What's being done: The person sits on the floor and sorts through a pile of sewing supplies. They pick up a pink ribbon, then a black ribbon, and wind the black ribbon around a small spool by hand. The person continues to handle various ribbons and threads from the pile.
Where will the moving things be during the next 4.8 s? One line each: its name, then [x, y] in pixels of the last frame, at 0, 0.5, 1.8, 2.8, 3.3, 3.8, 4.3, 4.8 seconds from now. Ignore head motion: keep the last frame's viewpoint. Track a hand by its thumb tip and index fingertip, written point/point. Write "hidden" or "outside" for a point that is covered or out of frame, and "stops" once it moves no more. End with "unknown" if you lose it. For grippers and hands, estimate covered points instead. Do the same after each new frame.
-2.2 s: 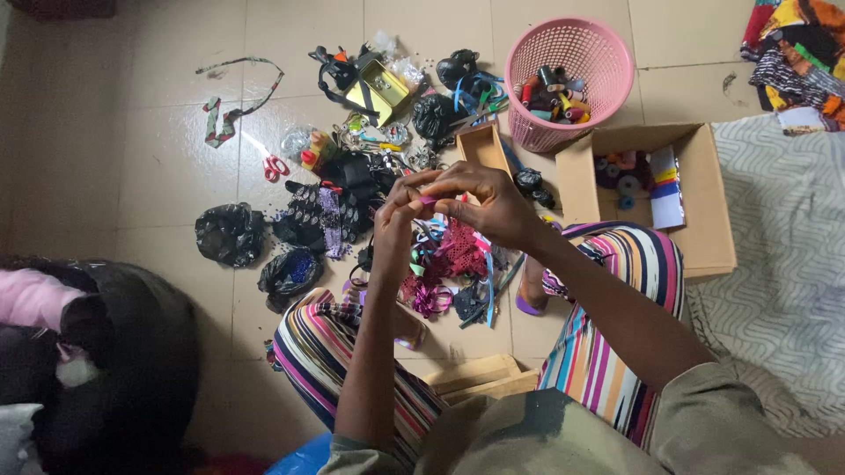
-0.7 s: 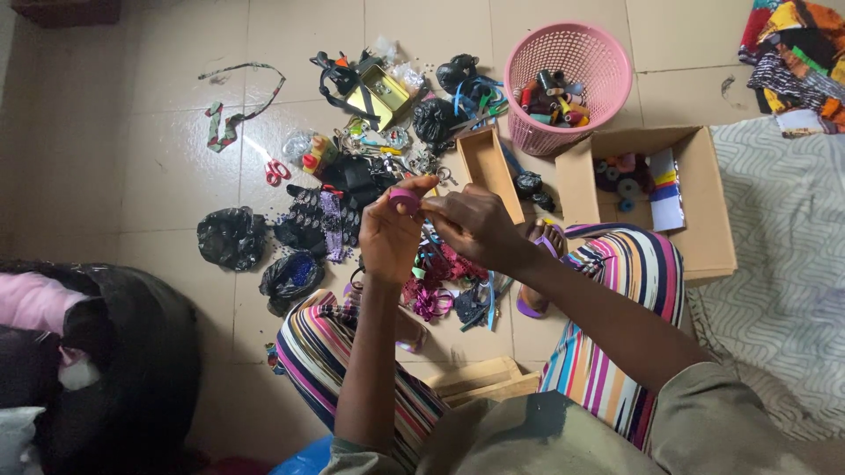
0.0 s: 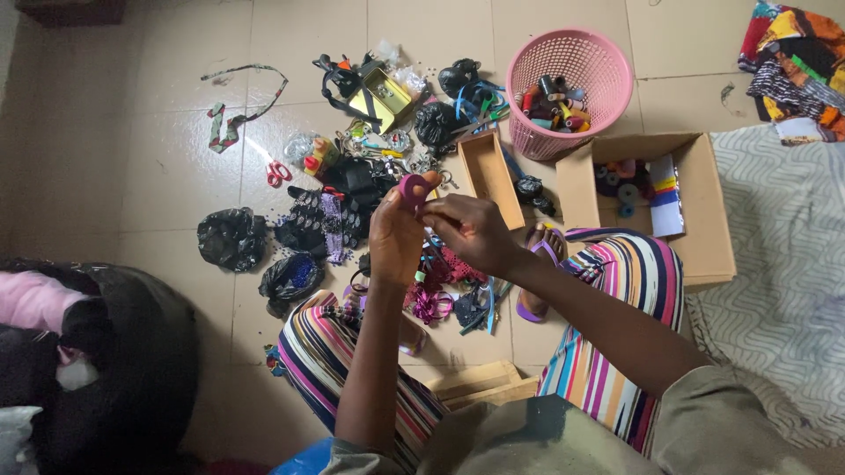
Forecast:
pink ribbon: [413, 189] [410, 181] [430, 178] [402, 174] [412, 178] [427, 183] [412, 195] [417, 206]
left hand: [393, 194]/[418, 181] [400, 192]/[410, 173] [422, 196]/[434, 177] [380, 190]/[399, 166] [414, 194]/[416, 179] [439, 202]/[429, 187] [386, 207]/[412, 206] [397, 205]/[415, 204]
right hand: [428, 222]/[424, 212] [433, 215]/[418, 205] [435, 196]/[446, 180] [436, 205]/[431, 207] [439, 206]/[427, 202] [458, 187]/[436, 188] [539, 111]/[512, 99] [458, 182]/[447, 175]

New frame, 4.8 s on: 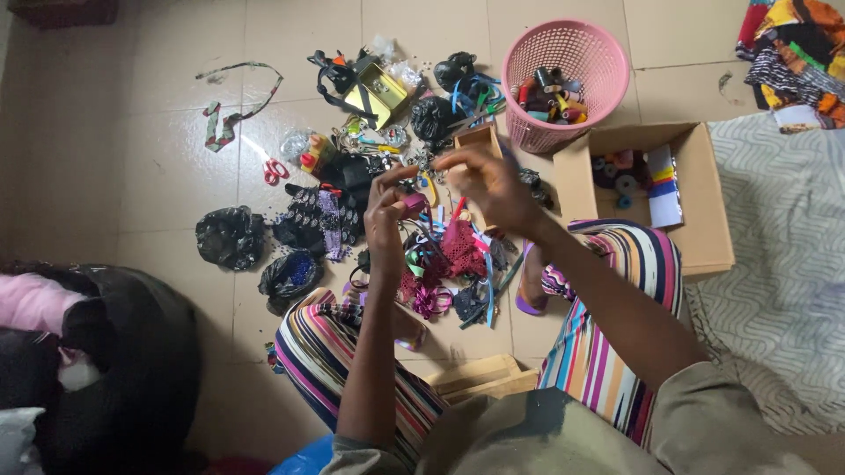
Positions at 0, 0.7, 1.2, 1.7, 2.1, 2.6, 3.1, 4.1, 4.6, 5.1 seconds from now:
pink ribbon: [413, 202] [416, 201] [414, 206] [411, 202] [415, 194] [408, 177] [408, 175] [423, 176] [336, 170] [196, 215]
left hand: [393, 202]/[412, 200] [389, 197]/[416, 181] [392, 198]/[420, 181] [392, 191]/[426, 178] [390, 183]/[419, 187] [396, 191]/[408, 170] [404, 190]/[411, 171] [437, 201]/[425, 182] [346, 179]/[342, 174] [209, 219]/[192, 209]
right hand: [454, 178]/[443, 170] [444, 199]/[439, 200] [436, 205]/[433, 211] [434, 201]/[427, 208] [431, 203]/[424, 191] [429, 203]/[421, 196] [431, 210]/[422, 210] [455, 181]/[436, 193] [479, 161]/[472, 181] [491, 153]/[484, 168]

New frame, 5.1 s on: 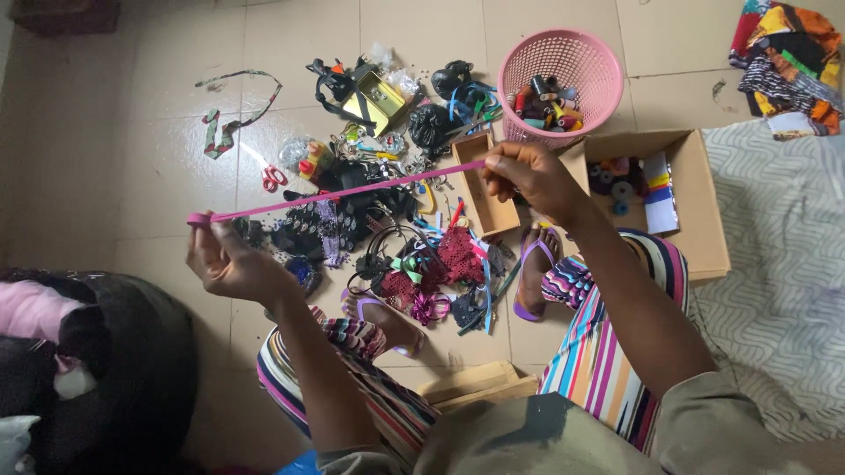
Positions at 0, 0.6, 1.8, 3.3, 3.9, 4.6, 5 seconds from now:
pink ribbon: [202, 219] [341, 184] [306, 184] [398, 176] [445, 199] [418, 209] [420, 209]
left hand: [215, 223]/[198, 214] [331, 191]/[336, 174] [296, 189]/[303, 169] [406, 187]/[398, 176] [446, 214]/[442, 204] [405, 207]/[426, 207] [403, 200]/[423, 179]
right hand: [493, 160]/[486, 175] [456, 217]/[449, 202] [433, 200]/[429, 204] [446, 203]/[433, 212] [500, 137]/[472, 126] [432, 209]/[417, 204] [441, 202]/[440, 204]

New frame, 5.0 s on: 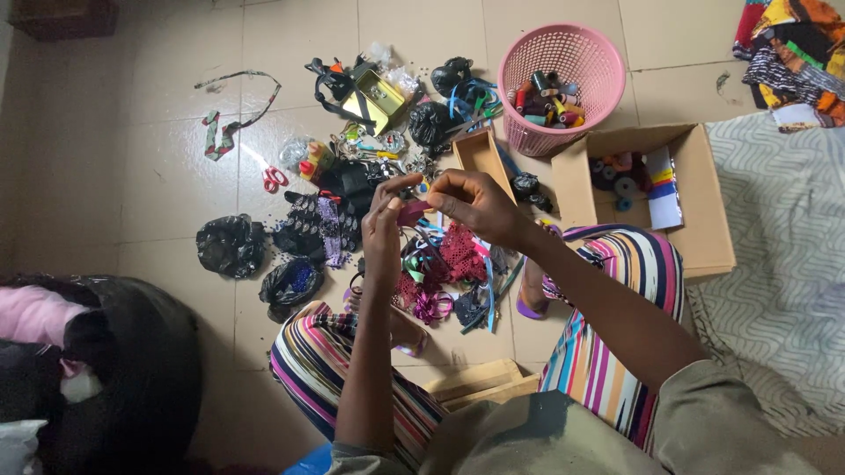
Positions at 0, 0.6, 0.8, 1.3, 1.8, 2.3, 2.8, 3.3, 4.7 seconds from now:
pink ribbon: [412, 210] [407, 210] [404, 206] [404, 206] [400, 188] [396, 181] [418, 180] [434, 187] [411, 207]
left hand: [394, 201]/[414, 179] [386, 197]/[414, 180] [381, 195]/[414, 182] [378, 190]/[415, 185] [371, 193]/[403, 177] [387, 193]/[395, 171] [419, 196]/[422, 180] [441, 199]/[431, 187] [391, 207]/[400, 168]
right hand: [432, 202]/[432, 204] [428, 210]/[426, 216] [429, 209]/[427, 216] [427, 206]/[422, 214] [418, 224]/[412, 217] [415, 228]/[417, 233] [438, 197]/[420, 206] [451, 178]/[428, 182] [441, 200]/[437, 205]

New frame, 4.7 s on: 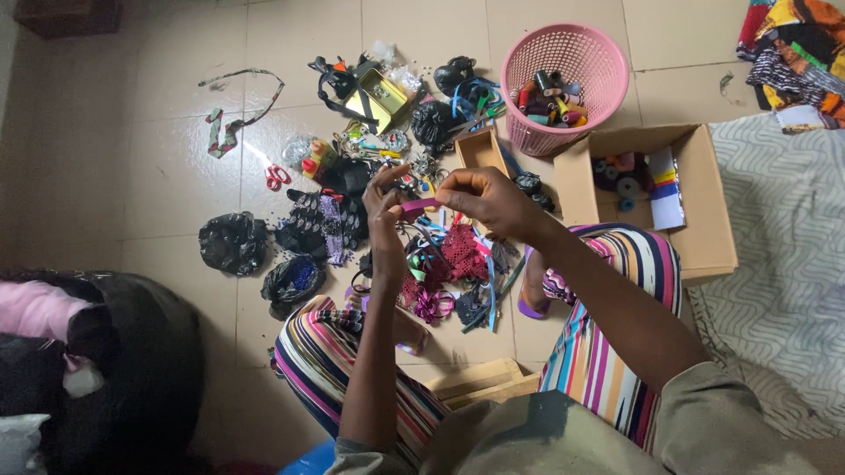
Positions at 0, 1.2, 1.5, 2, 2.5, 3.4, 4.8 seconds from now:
pink ribbon: [413, 207] [413, 203] [413, 199] [402, 183] [411, 181] [424, 197] [403, 205]
left hand: [393, 207]/[402, 167] [391, 203]/[420, 180] [389, 198]/[417, 185] [386, 194]/[403, 174] [410, 195]/[413, 179] [409, 210]/[423, 212] [377, 202]/[409, 182]
right hand: [443, 200]/[439, 205] [432, 202]/[429, 211] [430, 202]/[421, 207] [422, 220]/[417, 218] [436, 205]/[423, 215] [479, 152]/[471, 130] [434, 215]/[423, 202]

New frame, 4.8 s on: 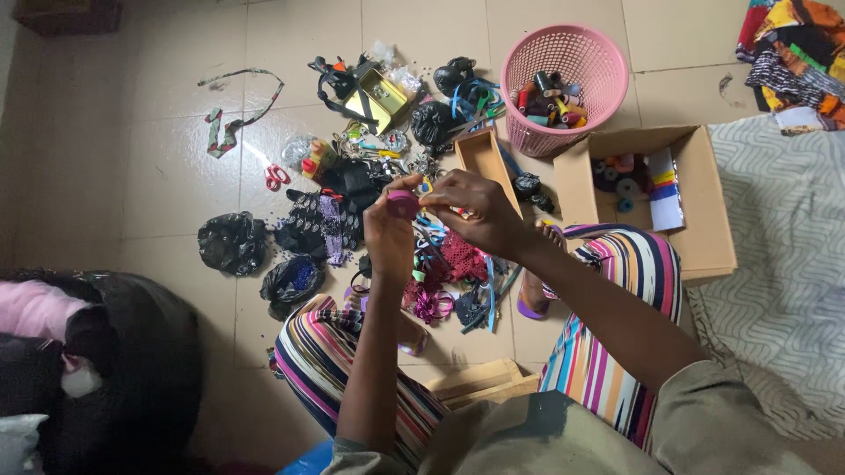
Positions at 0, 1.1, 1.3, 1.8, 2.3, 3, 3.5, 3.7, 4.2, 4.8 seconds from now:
pink ribbon: [403, 203] [401, 192] [400, 185] [408, 179] [424, 181] [426, 200] [416, 206] [412, 203] [425, 216] [437, 217]
left hand: [377, 200]/[409, 180] [378, 194]/[415, 176] [381, 192]/[406, 171] [408, 192]/[412, 176] [436, 200]/[425, 188] [411, 206]/[429, 199] [393, 202]/[424, 184] [390, 200]/[405, 200] [400, 189]/[440, 187] [426, 212]/[443, 210]
right hand: [434, 214]/[423, 200] [421, 218]/[419, 206] [424, 218]/[417, 209] [432, 207]/[422, 210] [455, 177]/[440, 188] [443, 200]/[423, 181] [440, 206]/[428, 190] [430, 207]/[426, 188] [438, 219]/[426, 203] [444, 216]/[436, 205]

